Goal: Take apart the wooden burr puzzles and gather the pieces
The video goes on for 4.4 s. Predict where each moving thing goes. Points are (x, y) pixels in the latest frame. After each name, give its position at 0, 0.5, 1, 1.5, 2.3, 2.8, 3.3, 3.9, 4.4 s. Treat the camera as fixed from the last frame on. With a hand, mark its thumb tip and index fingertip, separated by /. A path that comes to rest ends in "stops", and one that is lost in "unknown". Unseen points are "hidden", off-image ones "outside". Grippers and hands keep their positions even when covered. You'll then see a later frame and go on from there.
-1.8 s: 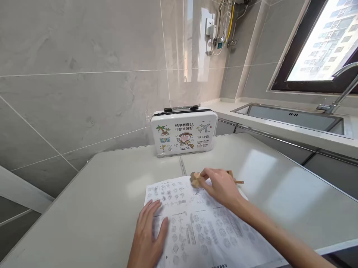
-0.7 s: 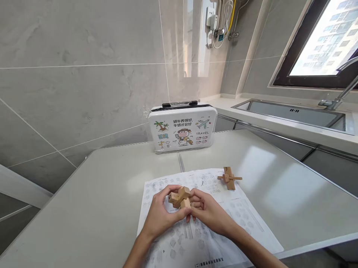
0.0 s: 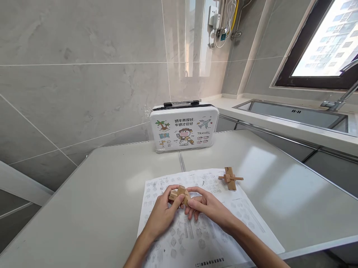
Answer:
light wooden block burr puzzle: (180, 196) (177, 199) (182, 205) (180, 202) (189, 200) (187, 201) (169, 188) (152, 185) (150, 186)
left hand: (183, 193)/(183, 190) (175, 192)/(178, 195) (181, 198)/(184, 207) (173, 191)/(178, 199) (181, 201)/(183, 194) (196, 220)/(189, 188) (178, 195)/(174, 180) (161, 189)/(154, 172) (190, 196)/(192, 194)
right hand: (187, 200)/(183, 194) (191, 208)/(191, 193) (188, 198)/(185, 194) (179, 218)/(175, 215) (195, 188)/(196, 195) (202, 196)/(199, 193) (218, 210)/(215, 214) stops

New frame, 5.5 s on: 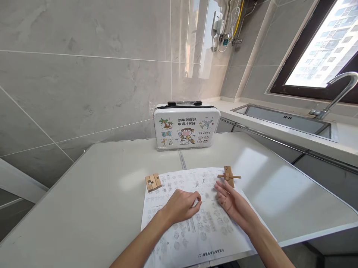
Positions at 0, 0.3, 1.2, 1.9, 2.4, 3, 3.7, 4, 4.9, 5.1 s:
brown flat-slat wooden burr puzzle: (229, 176) (228, 174) (184, 176) (189, 172) (193, 168) (194, 169) (192, 175) (191, 177) stops
left hand: (198, 202)/(199, 205) (198, 203)/(199, 205) (191, 184)/(183, 167) (194, 182)/(189, 172) (189, 177)/(186, 179) (186, 180)/(184, 186) (175, 170)/(183, 172) (180, 172)/(182, 171) (182, 173)/(183, 174) (183, 173)/(184, 174)
right hand: (223, 181)/(219, 182) (222, 173)/(222, 176) (194, 175)/(186, 175) (196, 175)/(197, 175) (200, 169)/(200, 170) (201, 170)/(199, 171) (198, 172)/(198, 176) (198, 172)/(193, 175) stops

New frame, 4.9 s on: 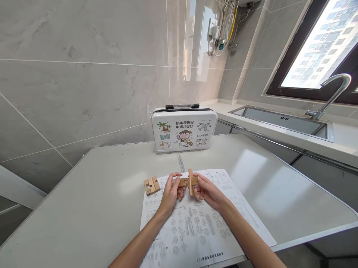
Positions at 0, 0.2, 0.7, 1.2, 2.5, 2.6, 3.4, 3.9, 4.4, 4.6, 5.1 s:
brown flat-slat wooden burr puzzle: (190, 182) (192, 181) (192, 182) (193, 181) (195, 180) (194, 179) (190, 186) (188, 189) (186, 191) (186, 193) (177, 186)
left hand: (181, 176)/(182, 177) (182, 176)/(183, 177) (182, 176)/(184, 178) (182, 176)/(184, 179) (184, 177)/(186, 179) (181, 175)/(183, 179) (183, 183)/(182, 181) (179, 184)/(181, 181) (185, 193)/(187, 182) (193, 211)/(192, 184) (187, 192)/(182, 180)
right hand: (197, 178)/(190, 177) (197, 176)/(190, 179) (199, 177)/(190, 181) (199, 175)/(193, 175) (202, 175)/(197, 173) (207, 174)/(203, 171) (196, 186)/(194, 179) (196, 187)/(199, 185) (195, 189)/(194, 184) (193, 188)/(192, 183) (188, 193)/(184, 184)

